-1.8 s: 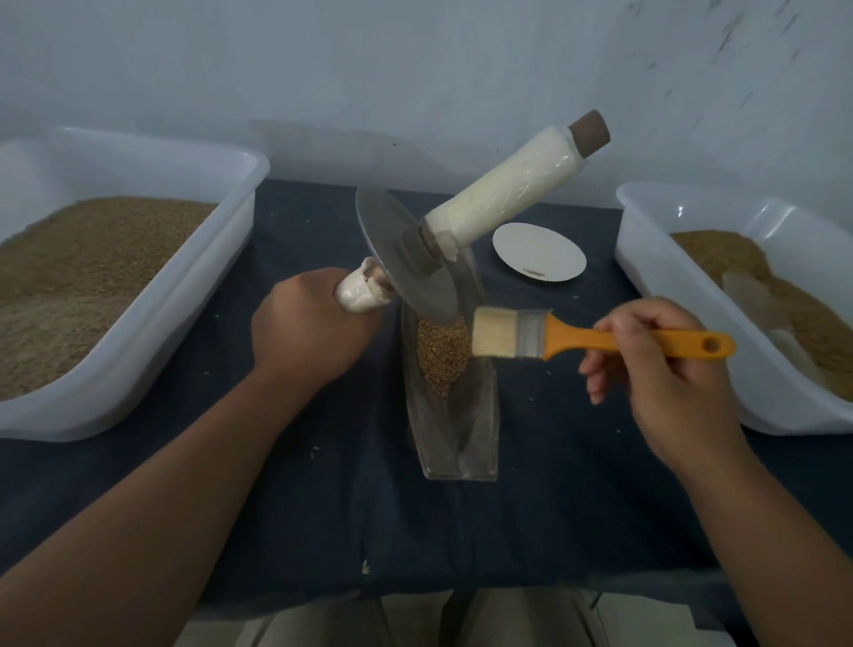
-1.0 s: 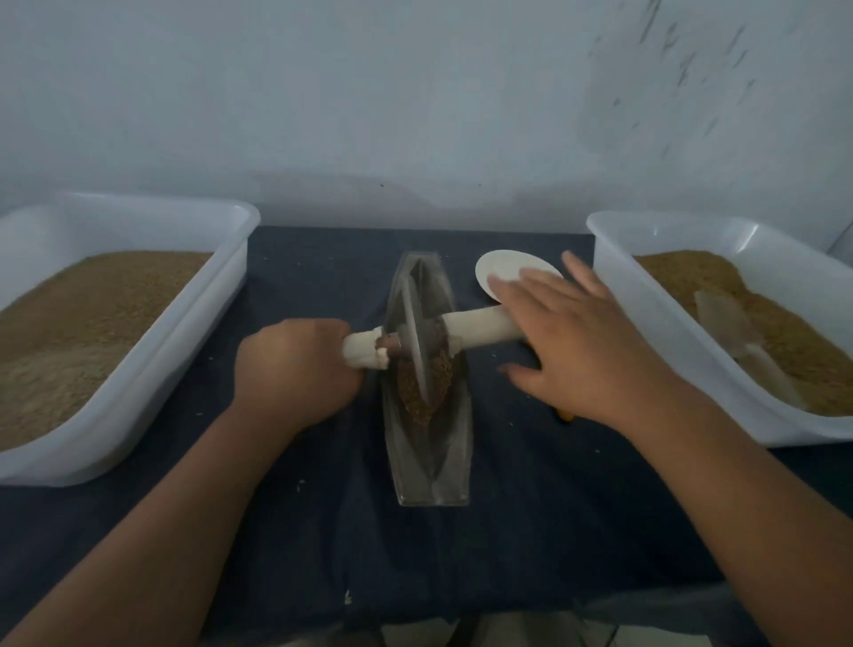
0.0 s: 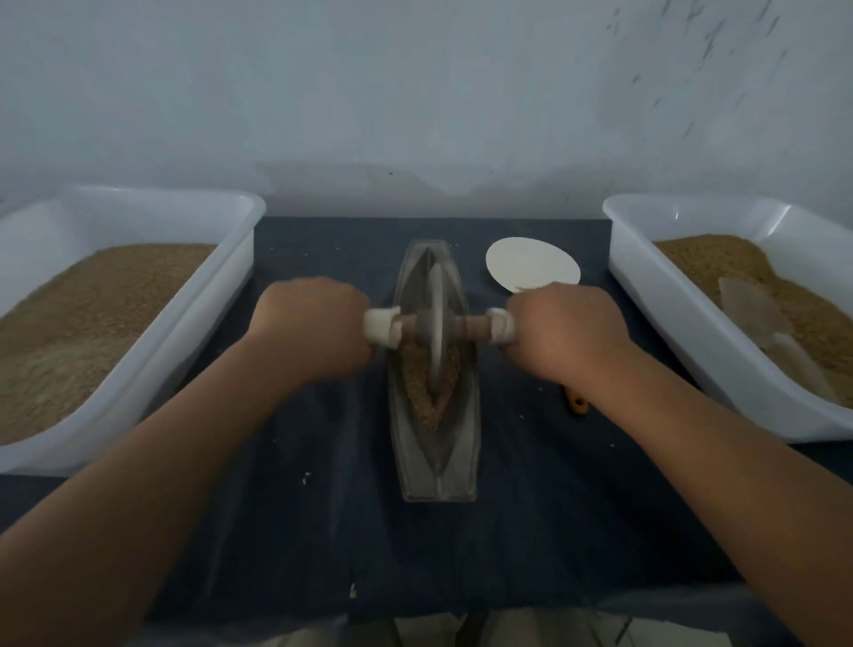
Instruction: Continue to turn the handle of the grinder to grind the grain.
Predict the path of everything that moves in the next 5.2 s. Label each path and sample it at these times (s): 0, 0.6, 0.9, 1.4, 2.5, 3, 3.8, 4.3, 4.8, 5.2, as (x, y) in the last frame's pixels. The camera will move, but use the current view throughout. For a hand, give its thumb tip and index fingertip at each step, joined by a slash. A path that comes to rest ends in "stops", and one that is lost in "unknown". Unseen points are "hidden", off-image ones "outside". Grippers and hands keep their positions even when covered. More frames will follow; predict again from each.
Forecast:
metal grinding wheel with wrapped wooden handles: (436, 327) (435, 321) (432, 316) (434, 291) (430, 309) (433, 348) (431, 295) (434, 319) (433, 356) (435, 293)
left hand: (366, 339)/(344, 332) (364, 341)/(347, 335) (368, 328)/(353, 324) (379, 305)/(357, 304) (365, 319)/(353, 316) (359, 359)/(339, 352) (367, 307)/(354, 305) (366, 328)/(348, 324) (360, 372)/(336, 365) (378, 301)/(359, 299)
right hand: (514, 331)/(534, 337) (514, 322)/(532, 331) (514, 321)/(532, 328) (509, 293)/(522, 304) (510, 311)/(525, 318) (517, 359)/(538, 357) (510, 295)/(523, 305) (513, 328)/(529, 328) (516, 363)/(541, 360) (495, 288)/(518, 305)

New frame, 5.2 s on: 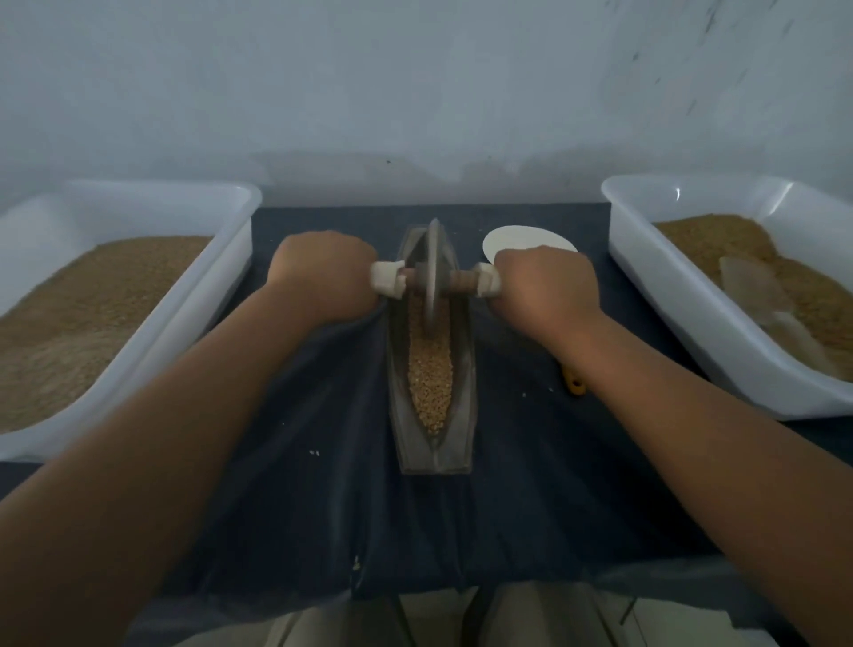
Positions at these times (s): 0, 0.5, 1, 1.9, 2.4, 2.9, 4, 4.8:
metal grinding wheel with wrapped wooden handles: (433, 279) (435, 280) (435, 327) (433, 271) (432, 313) (439, 347) (432, 273) (440, 322)
left hand: (376, 288)/(358, 287) (369, 290)/(358, 286) (363, 338)/(343, 333) (377, 282)/(354, 281) (371, 320)/(346, 316) (350, 363)/(334, 347) (374, 284)/(356, 280) (362, 329)/(346, 320)
right hand: (493, 272)/(516, 289) (500, 281)/(523, 289) (514, 340)/(539, 337) (500, 266)/(515, 280) (514, 320)/(531, 317) (515, 360)/(535, 354) (491, 266)/(515, 277) (506, 331)/(535, 330)

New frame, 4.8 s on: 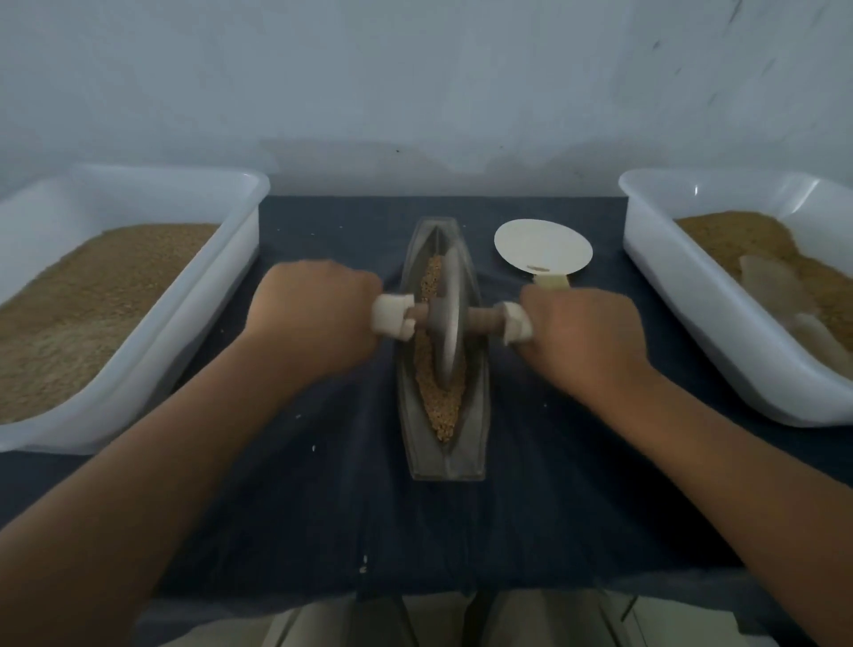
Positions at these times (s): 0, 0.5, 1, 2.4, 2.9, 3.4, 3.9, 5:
metal grinding wheel with wrapped wooden handles: (450, 317) (438, 269) (445, 290) (439, 286) (444, 333) (445, 330) (445, 270) (438, 339)
left hand: (371, 323)/(354, 314) (377, 278)/(360, 275) (373, 295)/(359, 286) (369, 297)/(355, 293) (351, 347)/(336, 339) (360, 344)/(341, 337) (381, 279)/(364, 271) (342, 355)/(325, 354)
right hand: (518, 328)/(548, 328) (514, 267)/(528, 270) (518, 302)/(544, 300) (514, 292)/(538, 288) (535, 350)/(562, 345) (528, 328)/(558, 328) (513, 275)/(538, 278) (536, 332)/(559, 330)

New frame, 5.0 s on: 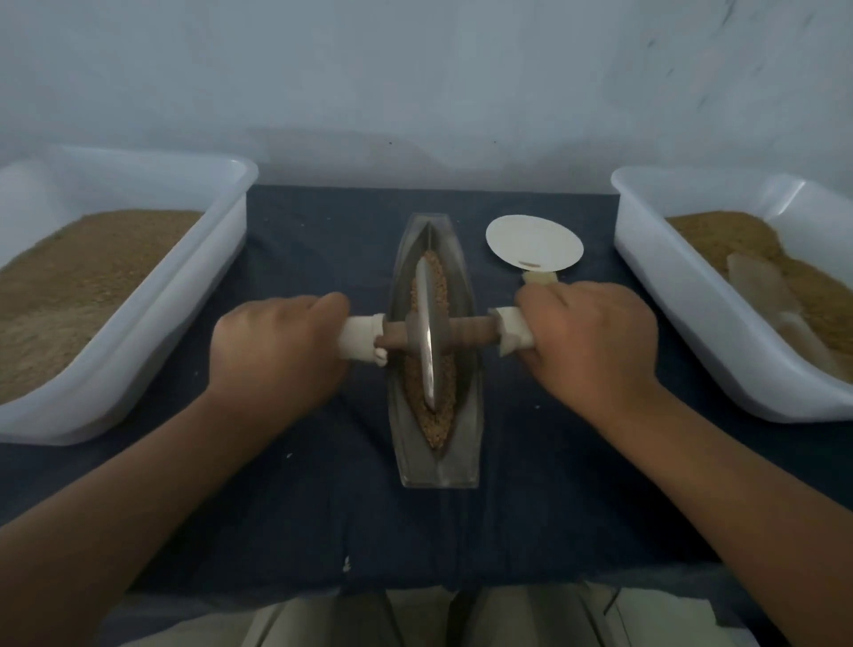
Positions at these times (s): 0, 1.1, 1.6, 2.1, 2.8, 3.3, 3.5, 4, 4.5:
metal grinding wheel with wrapped wooden handles: (428, 332) (443, 282) (438, 255) (441, 324) (435, 317) (437, 331) (439, 303) (436, 339) (438, 267)
left hand: (330, 347)/(312, 345) (369, 281)/(352, 272) (370, 259)/(354, 248) (337, 320)/(326, 321) (347, 313)/(326, 318) (336, 324)/(316, 332) (339, 299)/(330, 300) (330, 345)/(314, 344) (366, 271)/(350, 265)
right hand: (526, 326)/(549, 325) (506, 292)/(538, 297) (517, 268)/(531, 270) (513, 338)/(548, 334) (515, 324)/(553, 326) (526, 342)/(560, 338) (511, 315)/(546, 313) (521, 334)/(558, 339) (500, 268)/(534, 277)

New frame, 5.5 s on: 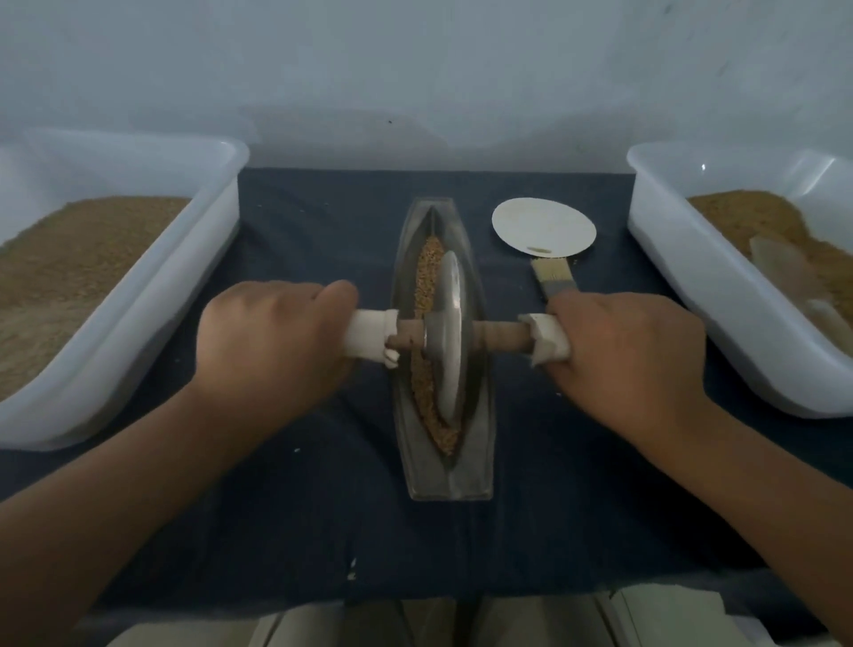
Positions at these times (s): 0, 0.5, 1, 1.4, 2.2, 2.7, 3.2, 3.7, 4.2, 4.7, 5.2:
metal grinding wheel with wrapped wooden handles: (449, 335) (447, 285) (437, 239) (436, 321) (443, 279) (449, 325) (433, 290) (439, 245) (441, 285) (445, 330) (435, 272)
left hand: (335, 336)/(315, 338) (353, 284)/(336, 280) (371, 241)/(345, 244) (334, 342)/(315, 332) (351, 285)/(336, 280) (334, 327)/(319, 323) (346, 298)/(328, 300) (367, 254)/(343, 243) (346, 283)/(332, 282) (327, 333)/(308, 334) (349, 287)/(331, 283)
right hand: (535, 338)/(576, 340) (519, 288)/(559, 294) (524, 239)/(539, 245) (538, 312)/(570, 314) (517, 283)/(553, 285) (530, 331)/(571, 330) (524, 288)/(560, 288) (512, 234)/(542, 254) (518, 290)/(559, 297) (533, 327)/(571, 332) (517, 268)/(552, 277)

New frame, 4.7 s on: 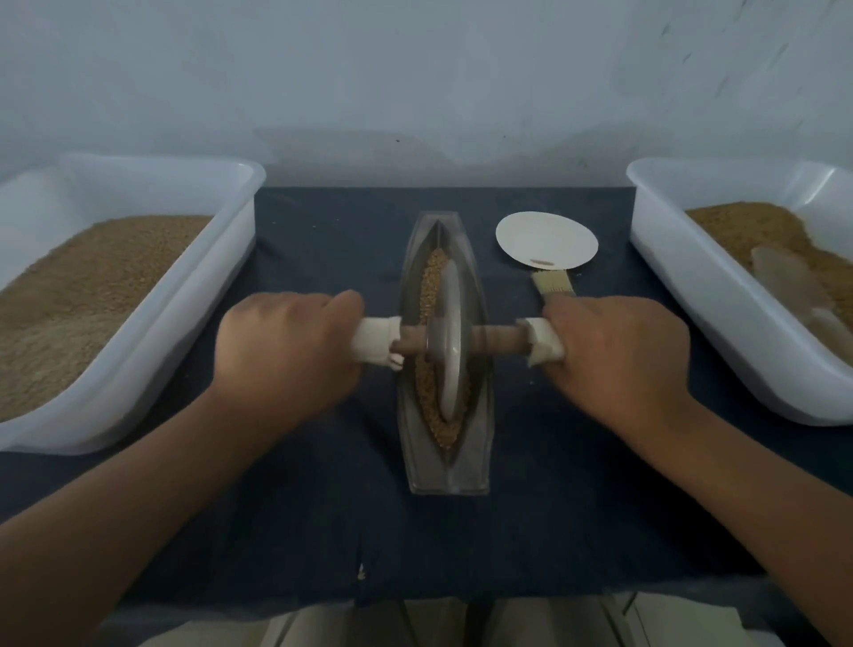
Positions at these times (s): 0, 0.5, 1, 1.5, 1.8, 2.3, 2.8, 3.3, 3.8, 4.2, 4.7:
metal grinding wheel with wrapped wooden handles: (450, 339) (441, 284) (439, 254) (449, 297) (445, 270) (442, 259) (449, 308) (444, 320) (432, 280) (440, 308) (448, 339)
left hand: (338, 342)/(320, 343) (359, 298)/(342, 295) (366, 266)/(352, 264) (357, 301)/(342, 298) (378, 278)/(353, 272) (368, 270)/(352, 266) (357, 322)/(338, 313) (348, 330)/(330, 329) (359, 305)/(340, 302) (351, 323)/(335, 314) (341, 352)/(323, 345)
right hand: (536, 336)/(573, 340) (521, 279)/(554, 287) (524, 247)/(541, 258) (526, 302)/(560, 303) (516, 273)/(548, 282) (517, 254)/(547, 268) (523, 306)/(561, 311) (529, 322)/(566, 317) (523, 275)/(550, 272) (520, 313)/(559, 310) (531, 342)/(570, 341)

